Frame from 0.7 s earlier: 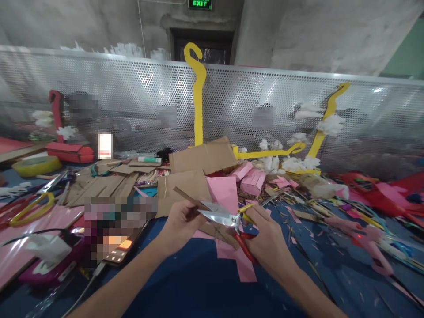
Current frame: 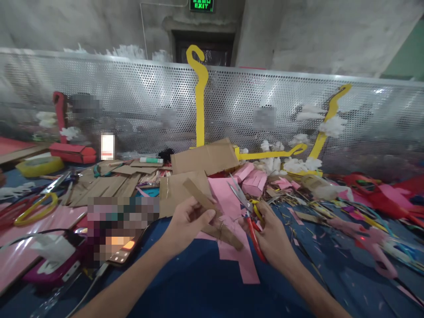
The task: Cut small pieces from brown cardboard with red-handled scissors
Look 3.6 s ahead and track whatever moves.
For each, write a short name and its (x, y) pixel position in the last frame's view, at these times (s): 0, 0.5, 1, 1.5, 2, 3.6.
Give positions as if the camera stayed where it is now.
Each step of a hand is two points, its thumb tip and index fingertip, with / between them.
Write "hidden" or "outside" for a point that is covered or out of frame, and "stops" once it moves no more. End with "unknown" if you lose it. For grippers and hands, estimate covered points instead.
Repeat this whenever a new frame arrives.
scissors with red and yellow handles: (249, 212) (248, 212) (242, 215) (239, 216) (241, 214) (243, 215)
narrow brown cardboard strip: (201, 197) (198, 197) (194, 193) (196, 195) (208, 196) (203, 200)
left hand: (212, 211)/(216, 205) (198, 193)/(203, 192) (195, 194)/(201, 192) (204, 198)/(202, 203) (210, 206)/(206, 211) (203, 200)/(199, 201)
right hand: (240, 217)/(251, 218) (240, 216)/(245, 212) (236, 219)/(242, 219) (235, 225)/(239, 222) (238, 222)/(244, 221) (234, 223)/(241, 217)

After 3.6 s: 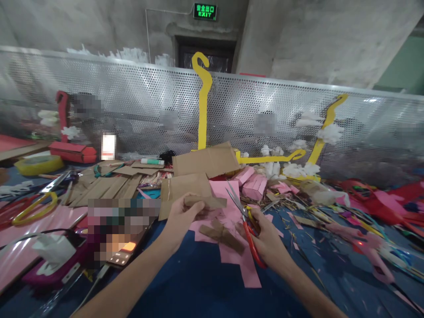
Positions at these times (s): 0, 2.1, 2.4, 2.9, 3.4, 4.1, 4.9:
scissors with red and yellow handles: (244, 218) (275, 212) (262, 211) (243, 219) (241, 224) stops
narrow brown cardboard strip: (206, 202) (282, 205) (210, 190) (198, 191) (201, 197) (197, 203) (201, 206)
left hand: (207, 203)/(202, 203) (239, 200)/(246, 213) (219, 200)/(213, 209) (216, 204)/(215, 204) (218, 214)/(220, 211) (217, 223)/(223, 220) (220, 219)/(219, 216)
right hand: (236, 226)/(243, 221) (259, 207)/(253, 218) (254, 207)/(248, 221) (242, 229)/(246, 225) (243, 234)/(247, 226) stops

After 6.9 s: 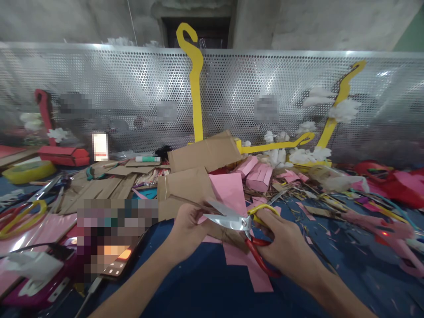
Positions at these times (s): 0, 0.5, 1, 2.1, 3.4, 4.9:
scissors with red and yellow handles: (246, 224) (246, 223) (245, 221) (249, 221) (247, 224) (253, 217)
narrow brown cardboard strip: (195, 204) (195, 200) (197, 195) (200, 195) stops
left hand: (221, 219)/(227, 217) (220, 220)/(225, 215) (216, 208)/(218, 203) (212, 202)/(214, 202) (211, 202)/(213, 203) (202, 196)/(213, 197)
right hand: (253, 232)/(259, 231) (252, 231)/(257, 232) (252, 231)/(251, 226) (248, 228)/(256, 229) (253, 234)/(258, 239) (245, 222)/(256, 225)

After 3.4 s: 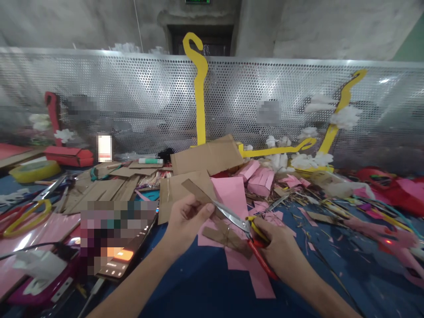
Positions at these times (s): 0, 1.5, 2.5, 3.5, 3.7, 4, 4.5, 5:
scissors with red and yellow handles: (248, 229) (255, 222) (246, 224) (245, 228) (246, 229) (254, 218) (249, 221) (243, 225)
narrow brown cardboard strip: (204, 198) (204, 200) (214, 206) (215, 208) (216, 209) (216, 205) (209, 199) (215, 206)
left hand: (214, 205)/(216, 207) (205, 199)/(216, 200) (220, 214)/(224, 208) (221, 215)/(224, 213) (221, 213)/(218, 202) (211, 201)/(209, 188) (212, 199)/(212, 207) (215, 217)/(224, 213)
right hand: (254, 239)/(260, 244) (247, 226)/(258, 229) (245, 232)/(249, 225) (244, 240)/(255, 240) (241, 243)/(250, 239) (247, 230)/(253, 224) (242, 237)/(251, 228) (249, 239)/(247, 224)

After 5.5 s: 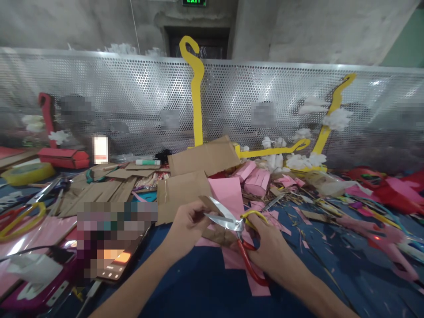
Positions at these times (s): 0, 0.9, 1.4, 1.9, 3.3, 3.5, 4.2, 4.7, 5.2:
narrow brown cardboard strip: (212, 208) (212, 208) (211, 207) (212, 207) (214, 211) (215, 212) (217, 215) (218, 218) (219, 222)
left hand: (213, 219)/(220, 215) (217, 215)/(220, 215) (217, 214)/(217, 215) (216, 213)/(218, 213) (218, 214)/(218, 217) (210, 204)/(212, 207) (209, 203)/(210, 209) (211, 205)/(211, 212) (217, 212)/(217, 215)
right hand: (245, 240)/(247, 233) (247, 247)/(244, 239) (239, 244)/(245, 239) (239, 240)/(245, 238) (237, 239)/(247, 240) (237, 236)/(248, 239) (239, 239)/(248, 241) (235, 244)/(244, 234) (233, 250)/(240, 241)

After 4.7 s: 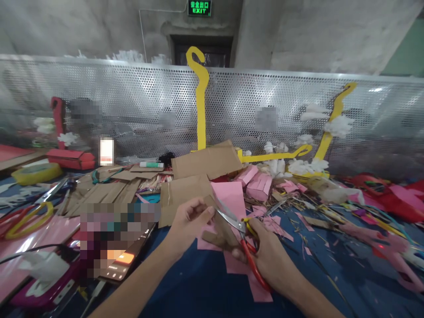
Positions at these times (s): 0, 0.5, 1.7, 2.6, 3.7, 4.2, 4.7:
scissors with red and yellow handles: (242, 229) (239, 235) (238, 234) (239, 234) (254, 221) (251, 224) (250, 225)
narrow brown cardboard strip: (221, 222) (222, 225) (224, 228) (226, 229) (213, 223) (209, 219) (205, 223)
left hand: (214, 208)/(214, 215) (220, 215)/(220, 218) (219, 214)/(218, 220) (220, 215)/(220, 222) (210, 207)/(209, 214) (208, 203)/(206, 210) (210, 210)/(216, 204)
right hand: (237, 248)/(247, 238) (236, 255)/(242, 245) (238, 255)/(242, 246) (238, 250)/(239, 245) (241, 230)/(246, 226) (240, 233)/(244, 229) (239, 235)/(243, 232)

